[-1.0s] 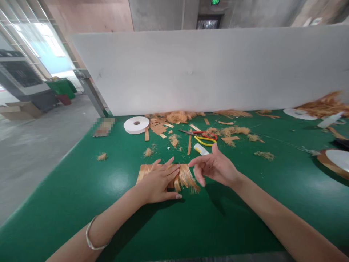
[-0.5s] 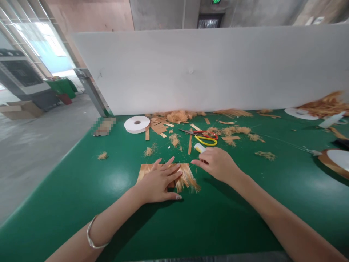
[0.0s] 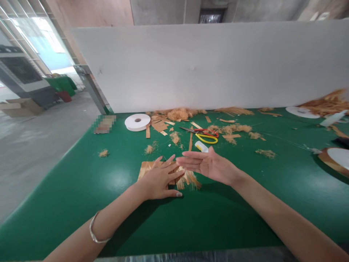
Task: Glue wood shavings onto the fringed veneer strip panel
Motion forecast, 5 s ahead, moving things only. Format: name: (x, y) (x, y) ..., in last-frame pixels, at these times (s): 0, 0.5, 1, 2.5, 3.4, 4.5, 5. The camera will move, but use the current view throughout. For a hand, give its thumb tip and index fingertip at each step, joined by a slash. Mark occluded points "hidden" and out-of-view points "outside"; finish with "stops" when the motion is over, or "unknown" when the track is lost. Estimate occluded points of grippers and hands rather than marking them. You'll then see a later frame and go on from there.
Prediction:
right hand: (208, 149)/(181, 155) (191, 155)/(190, 134) (192, 157)/(185, 142) (192, 162)/(184, 154) (200, 157)/(197, 156) (204, 152)/(198, 148) (204, 172)/(207, 177)

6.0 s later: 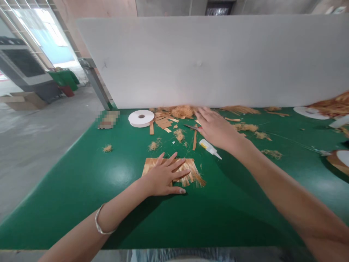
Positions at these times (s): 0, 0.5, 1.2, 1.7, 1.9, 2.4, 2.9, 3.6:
right hand: (192, 135)/(192, 140) (188, 122)/(184, 109) (195, 135)/(195, 126) (197, 122)/(195, 106) (192, 147)/(187, 145) (198, 134)/(188, 128) (207, 149)/(209, 157) (238, 127)/(229, 134)

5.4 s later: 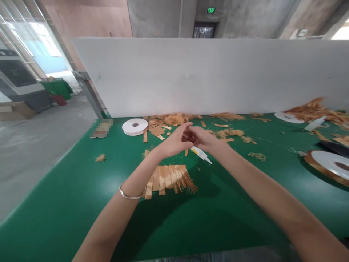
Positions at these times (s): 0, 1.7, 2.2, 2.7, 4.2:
red and yellow handled scissors: (194, 142) (194, 142) (196, 138) (213, 121) (208, 155)
right hand: (182, 130)/(186, 133) (201, 139)/(191, 134) (201, 143)/(199, 141) (211, 127)/(213, 128) (209, 160)/(215, 156)

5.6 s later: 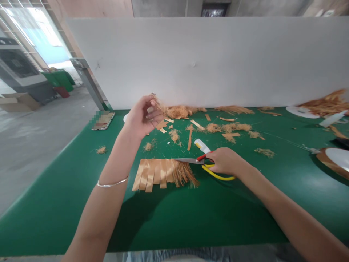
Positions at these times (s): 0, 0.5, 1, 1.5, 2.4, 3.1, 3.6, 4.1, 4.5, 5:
tan fringed strip panel: (165, 173) (165, 173) (165, 173) (165, 173) (165, 173) (164, 176) (168, 185) (178, 180) (178, 181) (180, 182)
red and yellow handled scissors: (203, 162) (218, 138) (224, 140) (233, 142) stops
left hand: (154, 95)/(152, 101) (162, 105)/(158, 109) (192, 136)/(195, 141) (162, 128)/(167, 120) (143, 111)/(144, 109) (170, 169)/(167, 154) (161, 172)/(158, 163) (168, 167)/(167, 166) (178, 177)/(176, 180) (178, 175)/(178, 174)
right hand: (210, 166)/(206, 161) (223, 146)/(228, 148) (209, 135)/(204, 126) (207, 105)/(206, 116) (197, 118)/(194, 119) (186, 178)/(179, 169) (182, 172)/(185, 169) (194, 165)/(194, 166) (189, 181)/(188, 178) (186, 170)/(188, 173)

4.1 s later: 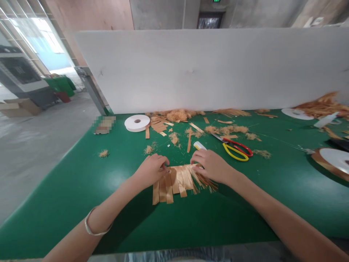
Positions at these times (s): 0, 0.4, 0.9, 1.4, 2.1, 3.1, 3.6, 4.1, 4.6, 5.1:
left hand: (169, 168)/(168, 168) (179, 178)/(177, 181) (179, 176)/(179, 175) (186, 166)/(185, 167) (191, 165)/(186, 158) (191, 168)/(186, 160) (191, 169)/(186, 161) stops
right hand: (194, 166)/(194, 168) (189, 182)/(188, 179) (186, 171)/(188, 174) (190, 159)/(189, 163) (193, 157)/(193, 161) (200, 153)/(201, 153) (212, 114)/(204, 132) (190, 132)/(181, 124) (196, 145)/(194, 129) unknown

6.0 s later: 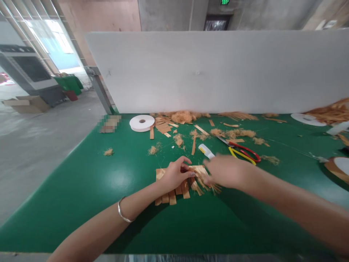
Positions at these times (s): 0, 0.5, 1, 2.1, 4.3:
right hand: (199, 179)/(202, 165) (192, 148)/(190, 139) (207, 133)/(196, 122) (207, 141)/(194, 146) (210, 159)/(212, 155)

